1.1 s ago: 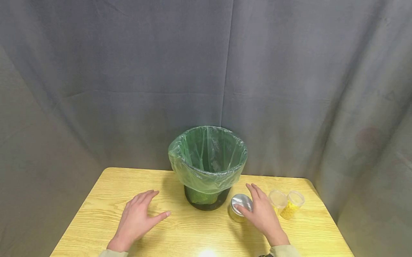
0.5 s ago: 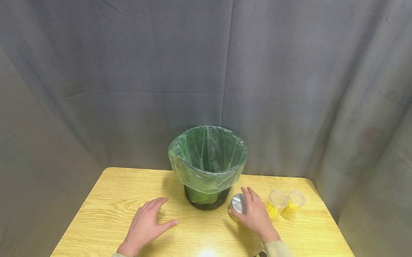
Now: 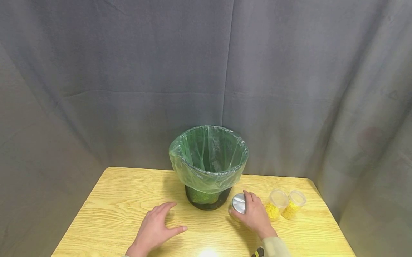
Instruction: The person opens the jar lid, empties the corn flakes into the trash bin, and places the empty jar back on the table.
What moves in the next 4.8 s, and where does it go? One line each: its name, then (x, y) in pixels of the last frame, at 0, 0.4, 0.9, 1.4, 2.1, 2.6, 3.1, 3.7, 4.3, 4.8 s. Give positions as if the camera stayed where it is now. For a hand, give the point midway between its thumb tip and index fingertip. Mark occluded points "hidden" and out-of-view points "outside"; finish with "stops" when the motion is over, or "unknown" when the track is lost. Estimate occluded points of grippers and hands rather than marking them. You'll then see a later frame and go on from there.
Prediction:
clear wide jar of corn flakes: (238, 211) (237, 210) (235, 210) (228, 211) (215, 213) (208, 215) (200, 216) stops
silver metal jar lid: (241, 203) (241, 203) (238, 202) (232, 202) (220, 203) (214, 206) (206, 209) (206, 210) (205, 211) (205, 214)
left hand: (183, 210) (186, 211) (190, 212) (196, 214) (207, 216) (210, 215) (204, 210) (206, 210) (208, 213) (210, 218)
right hand: (236, 196) (237, 197) (233, 197) (226, 199) (214, 200) (209, 202) (200, 206) (199, 205) (198, 208) (198, 211)

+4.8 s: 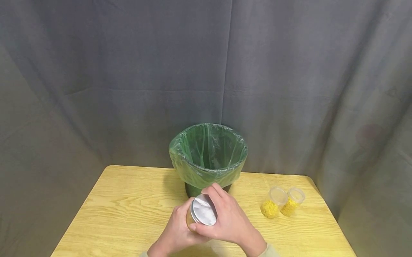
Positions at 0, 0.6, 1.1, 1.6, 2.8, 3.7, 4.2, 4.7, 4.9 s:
silver metal jar lid: (205, 210) (201, 205) (199, 206) (203, 203) (199, 199) (201, 202) (202, 202) (203, 204) (203, 205)
left hand: (209, 214) (207, 207) (206, 211) (206, 203) (204, 198) (208, 205) (206, 202) (209, 205) (209, 207)
right hand: (198, 207) (198, 205) (198, 203) (199, 200) (200, 197) (200, 199) stops

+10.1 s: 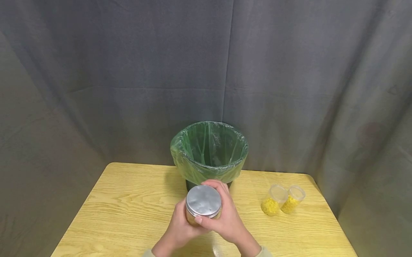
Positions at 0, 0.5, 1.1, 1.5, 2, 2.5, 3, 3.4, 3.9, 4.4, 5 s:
clear wide jar of corn flakes: (203, 210) (204, 211) (204, 208) (205, 213) (204, 208) (204, 209) (204, 212) (199, 211) (196, 208) (191, 206) (184, 202)
silver metal jar lid: (203, 201) (203, 201) (205, 200) (205, 203) (205, 199) (205, 199) (206, 202) (213, 196) (218, 194) (221, 194) (224, 195)
left hand: (210, 205) (210, 204) (209, 202) (211, 208) (209, 200) (210, 202) (211, 206) (210, 205) (206, 206) (200, 205) (193, 200)
right hand: (201, 196) (202, 195) (201, 197) (202, 200) (203, 197) (203, 196) (204, 197) (211, 192) (215, 189) (217, 190) (221, 190)

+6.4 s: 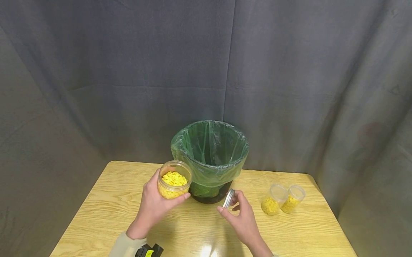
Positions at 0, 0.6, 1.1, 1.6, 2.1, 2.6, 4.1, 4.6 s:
clear wide jar of corn flakes: (174, 181) (174, 171) (173, 166) (173, 160) (173, 153) (177, 147) (181, 144) (181, 144)
silver metal jar lid: (229, 199) (227, 203) (225, 206) (226, 208) (227, 208) stops
left hand: (184, 179) (184, 172) (182, 167) (181, 162) (179, 154) (183, 148) (186, 143) (186, 143)

